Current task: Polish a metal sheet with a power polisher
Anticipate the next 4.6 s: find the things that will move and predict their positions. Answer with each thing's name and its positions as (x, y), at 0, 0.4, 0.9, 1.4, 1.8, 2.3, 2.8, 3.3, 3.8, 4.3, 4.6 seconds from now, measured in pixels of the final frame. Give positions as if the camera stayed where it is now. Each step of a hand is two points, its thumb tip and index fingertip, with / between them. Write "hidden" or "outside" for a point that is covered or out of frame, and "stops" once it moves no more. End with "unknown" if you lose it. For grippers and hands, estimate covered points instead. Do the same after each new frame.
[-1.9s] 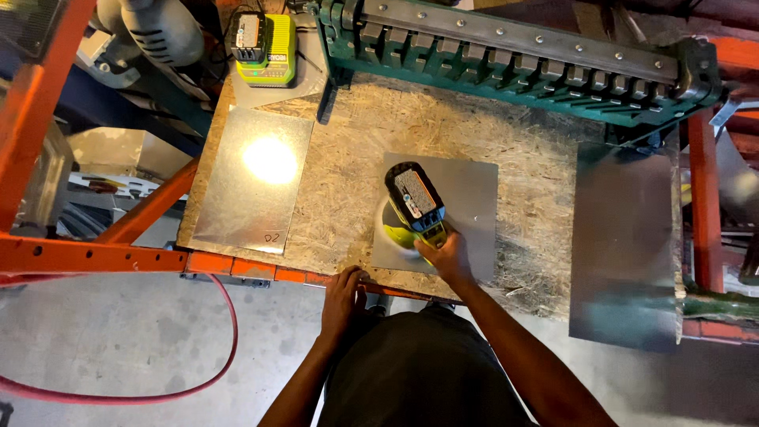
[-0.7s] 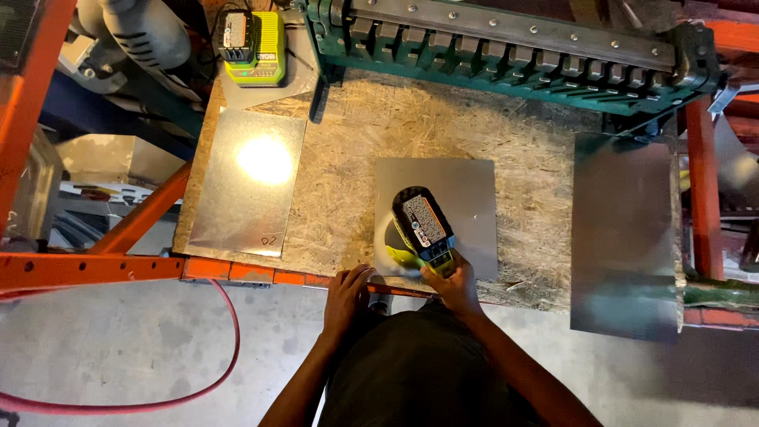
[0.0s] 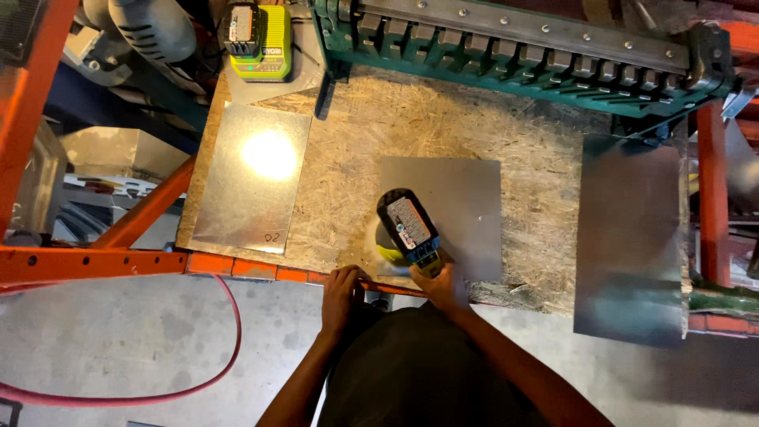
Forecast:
yellow-green cordless power polisher: (408, 234) (404, 231) (426, 213) (462, 197) (486, 177) (504, 162) (495, 172) (463, 198) (427, 218) (401, 240) (419, 225)
left hand: (358, 284)/(368, 281) (357, 278)/(366, 273) (364, 278)/(375, 272) (371, 279)/(383, 266) (371, 278)/(381, 267) (370, 280)/(380, 266) (371, 279)/(381, 266) (372, 281)/(382, 269) (360, 277)/(373, 264) (352, 279)/(357, 263) (361, 282)/(371, 268)
right hand: (406, 278)/(426, 262) (407, 273)/(421, 259) (425, 247)/(436, 236) (458, 228)/(470, 227) (482, 205)/(493, 202) (499, 183)/(509, 181) (492, 198)/(503, 197) (458, 228)/(472, 222) (427, 251)/(438, 242) (408, 273)/(420, 260) (424, 261)/(435, 248)

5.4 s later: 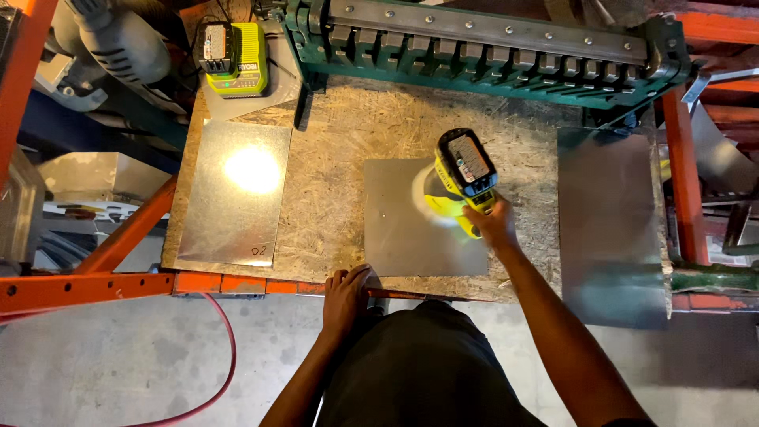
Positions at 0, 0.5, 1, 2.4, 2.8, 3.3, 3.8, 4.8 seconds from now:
yellow-green cordless power polisher: (459, 181) (490, 159) (466, 181) (397, 239) (439, 237) (478, 227) (431, 226) (419, 197)
left hand: (365, 291)/(372, 272) (366, 291)/(371, 271) (365, 288)/(372, 272) (343, 291)/(354, 276) (355, 290)/(366, 275) (363, 290)/(371, 274) (365, 294)/(372, 273) (365, 299)/(370, 276)
right hand: (459, 207)/(469, 201) (493, 182)/(500, 179) (461, 210)/(472, 205) (409, 277)/(421, 261) (445, 273)/(453, 261) (479, 260)/(491, 253) (436, 260)/(446, 249) (425, 227)/(434, 217)

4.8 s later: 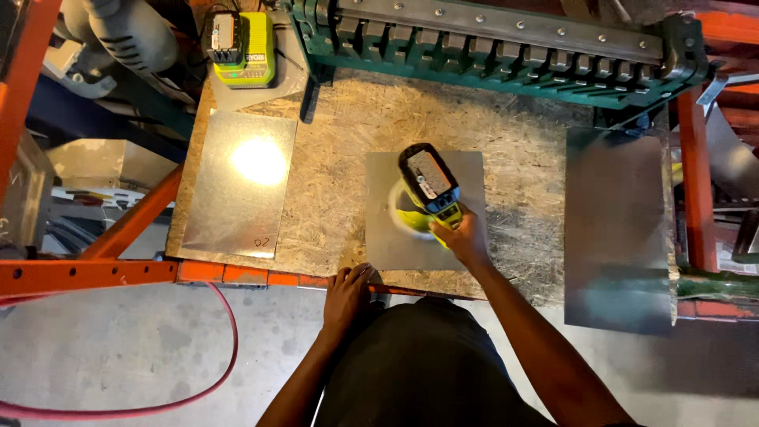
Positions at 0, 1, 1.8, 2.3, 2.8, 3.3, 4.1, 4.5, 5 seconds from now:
yellow-green cordless power polisher: (426, 193) (493, 188) (492, 158) (455, 160) (410, 156) (393, 164) (471, 159) (504, 176) (500, 193)
right hand: (431, 224)/(440, 214) (488, 212)/(499, 212) (485, 183)/(497, 181) (451, 185)/(463, 182) (410, 180)/(418, 174) (391, 194)/(399, 180) (471, 177)/(481, 175) (500, 200)/(510, 198) (491, 216)/(503, 215)

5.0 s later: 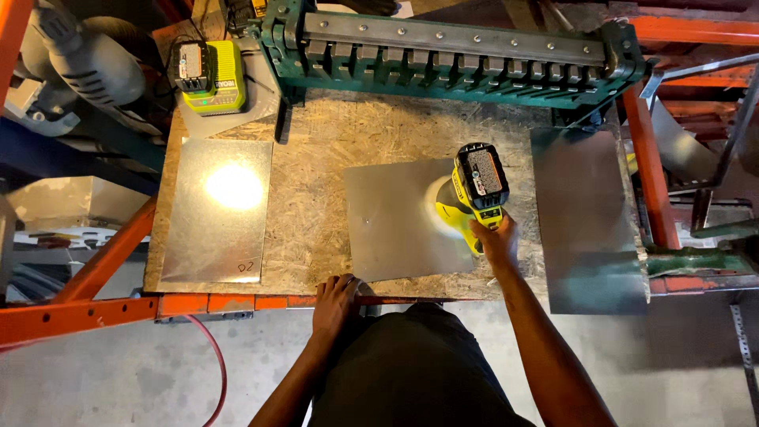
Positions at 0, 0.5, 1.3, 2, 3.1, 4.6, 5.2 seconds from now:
yellow-green cordless power polisher: (476, 196) (476, 208) (421, 206) (376, 222) (408, 241) (395, 246) (403, 216)
square gray metal sheet: (408, 219) (406, 220) (403, 219) (404, 218) (416, 226) (421, 227) (424, 219)
left hand: (353, 295)/(360, 286) (356, 298)/(363, 282) (357, 299)/(362, 281) (351, 301)/(356, 287) (355, 304)/(366, 288) (352, 216)/(358, 207) (359, 194)/(360, 192)
right hand: (470, 218)/(481, 216) (470, 235)/(482, 234) (422, 234)/(430, 230) (378, 253)/(388, 240) (407, 273)/(417, 262) (400, 283)/(409, 273) (402, 249)/(412, 241)

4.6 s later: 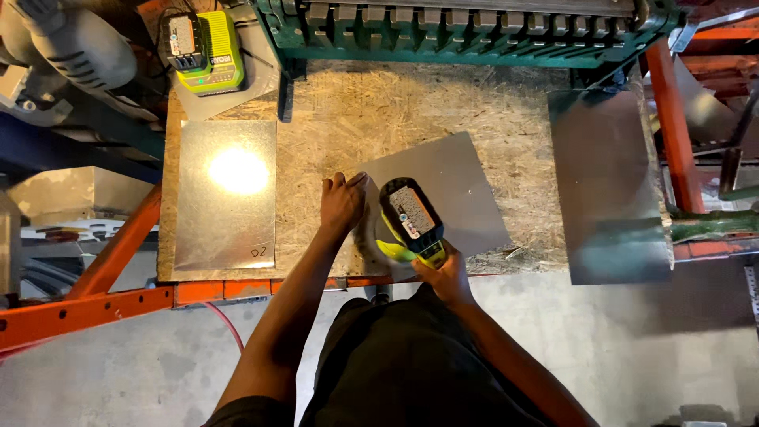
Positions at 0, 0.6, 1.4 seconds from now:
yellow-green cordless power polisher: (408, 224) (415, 192) (418, 211)
left hand: (361, 194)/(367, 186) (367, 171)/(368, 169) (364, 168)/(369, 168)
right hand: (415, 261)/(424, 251) (415, 226)/(425, 218) (413, 247)/(423, 237)

